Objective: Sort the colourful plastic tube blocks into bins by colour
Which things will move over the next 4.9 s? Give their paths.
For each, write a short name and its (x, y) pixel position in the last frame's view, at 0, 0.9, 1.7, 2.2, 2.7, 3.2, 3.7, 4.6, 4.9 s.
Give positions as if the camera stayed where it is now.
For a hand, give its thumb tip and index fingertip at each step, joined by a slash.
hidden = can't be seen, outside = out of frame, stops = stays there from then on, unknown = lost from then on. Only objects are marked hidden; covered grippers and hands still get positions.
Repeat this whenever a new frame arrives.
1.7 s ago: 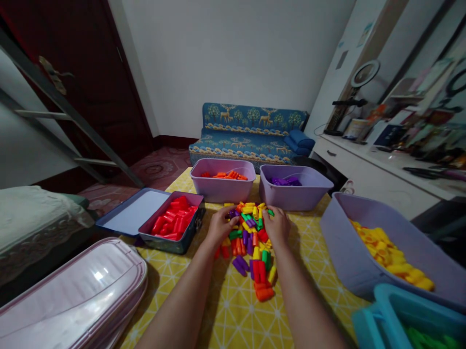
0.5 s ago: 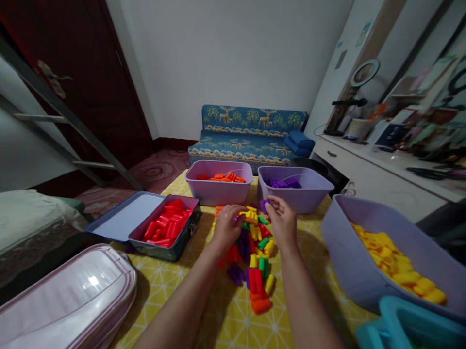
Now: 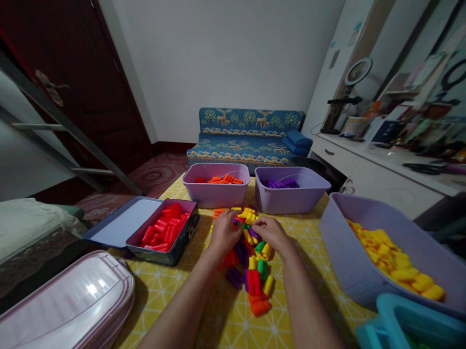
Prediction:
yellow tube block: hidden hidden (249, 218) (247, 218) (264, 208) (331, 205) hidden hidden hidden
left hand: (240, 224)/(244, 212) (252, 212)/(266, 192) (243, 228)/(248, 223) (242, 224)/(244, 213) (244, 224)/(248, 215) (260, 220)/(271, 208) (303, 230)/(316, 217) (240, 229)/(244, 221) (234, 222)/(230, 205)
right hand: (253, 227)/(251, 229) (267, 202)/(264, 198) (245, 219)/(246, 219) (244, 223)/(246, 223) (262, 209)/(261, 212) (327, 208)/(323, 209) (341, 211)/(334, 201) (247, 228)/(237, 219) (244, 220)/(241, 219)

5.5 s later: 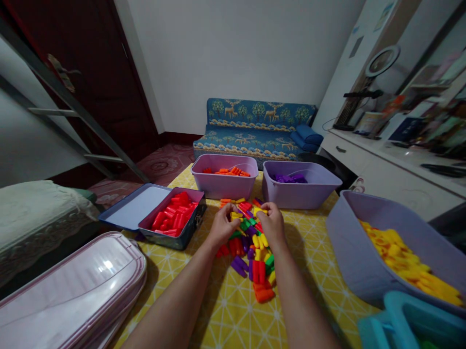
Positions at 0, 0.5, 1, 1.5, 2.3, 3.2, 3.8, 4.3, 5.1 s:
yellow tube block: (258, 211) (315, 198) hidden hidden hidden hidden hidden hidden hidden
red tube block: hidden hidden hidden hidden hidden (266, 229) (260, 218) (248, 207) (192, 188)
left hand: (239, 220)/(239, 214) (250, 217)/(251, 217) (343, 223)/(361, 210) (251, 221)/(251, 212) (247, 211)/(242, 205) (244, 211)/(245, 209) (242, 210)/(243, 217) (246, 212)/(245, 215) (195, 189)/(197, 187)
right hand: (258, 212)/(259, 206) (317, 196)/(319, 195) (387, 224)/(380, 207) (262, 215)/(260, 211) (258, 219)/(252, 209) (294, 194)/(287, 192) (254, 219)/(255, 220) (248, 210)/(250, 204) (254, 207)/(252, 212)

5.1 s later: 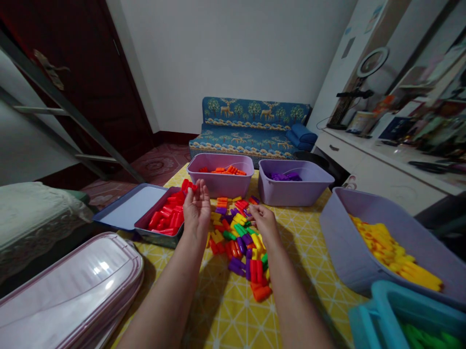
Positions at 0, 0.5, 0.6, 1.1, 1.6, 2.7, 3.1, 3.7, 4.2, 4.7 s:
yellow tube block: (240, 220) (240, 220) (240, 220) (247, 211) (358, 203) hidden hidden hidden hidden hidden
green tube block: hidden hidden hidden hidden hidden (246, 221) (246, 221) (248, 211) (254, 208) (244, 217)
left hand: (192, 189)/(193, 186) (233, 202)/(230, 199) (239, 226)/(238, 216) (241, 218)/(242, 207) (243, 220)/(245, 214) (234, 218)/(235, 212) (240, 227)/(238, 221) (240, 221)/(241, 215) (241, 219)/(242, 226) (240, 218)/(242, 214)
right hand: (249, 205)/(248, 210) (246, 212)/(246, 212) (243, 218)/(243, 214) (245, 213)/(245, 212) (356, 203)/(353, 205) (266, 201)/(263, 203) (250, 226)/(252, 226) (241, 213)/(244, 213) (253, 205)/(252, 212) (242, 216)/(242, 216)

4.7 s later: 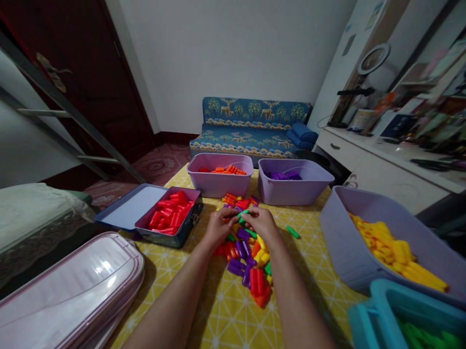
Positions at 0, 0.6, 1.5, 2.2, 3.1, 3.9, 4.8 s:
green tube block: (244, 216) (297, 187) hidden hidden hidden hidden hidden
purple tube block: hidden (247, 236) (247, 236) (243, 238) (292, 173) hidden hidden
left hand: (239, 217)/(241, 213) (246, 227)/(245, 222) (245, 226)/(245, 222) (241, 225)/(245, 222) (262, 203)/(269, 202) (235, 221)/(241, 208) (237, 217)/(243, 213)
right hand: (241, 215)/(242, 215) (300, 190)/(302, 189) (264, 202)/(263, 196) (246, 246)/(245, 235) (287, 186)/(301, 169) (243, 221)/(241, 205) (247, 217)/(246, 213)

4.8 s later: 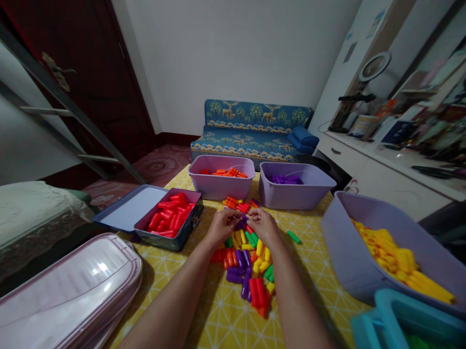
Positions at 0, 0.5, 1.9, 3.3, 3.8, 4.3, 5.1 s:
left hand: (238, 221)/(243, 217) (234, 223)/(242, 213) (241, 226)/(239, 216) (231, 218)/(230, 206) (228, 218)/(232, 212) (228, 222)/(236, 218) (227, 216)/(235, 209)
right hand: (248, 221)/(247, 217) (245, 227)/(239, 214) (259, 216)/(260, 217) (246, 219)/(246, 203) (252, 216)/(247, 212) unknown

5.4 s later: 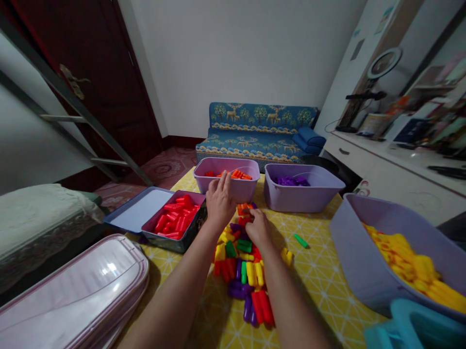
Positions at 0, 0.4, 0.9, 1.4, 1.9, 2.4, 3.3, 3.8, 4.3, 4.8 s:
single green tube block: (301, 241) (301, 241) (301, 241) (301, 241) (301, 241) (301, 241) (258, 232) (249, 234) hidden hidden
orange tube block: (245, 209) (250, 195) hidden hidden hidden hidden hidden hidden hidden hidden
left hand: (230, 199)/(232, 175) (231, 202)/(234, 182) (231, 205)/(233, 184) (238, 209)/(239, 193) (242, 223)/(243, 217) (236, 213)/(238, 215) (238, 217)/(239, 213) (237, 216)/(238, 212) (235, 215)/(239, 211) (233, 220)/(238, 211)
right hand: (249, 223)/(242, 212) (255, 208)/(249, 195) (250, 202)/(249, 192) (257, 207)/(255, 205) (242, 222)/(242, 214) (245, 220)/(241, 212) (254, 213)/(252, 215) (261, 246)/(269, 234) (242, 252)/(257, 228) (244, 233)/(250, 234)

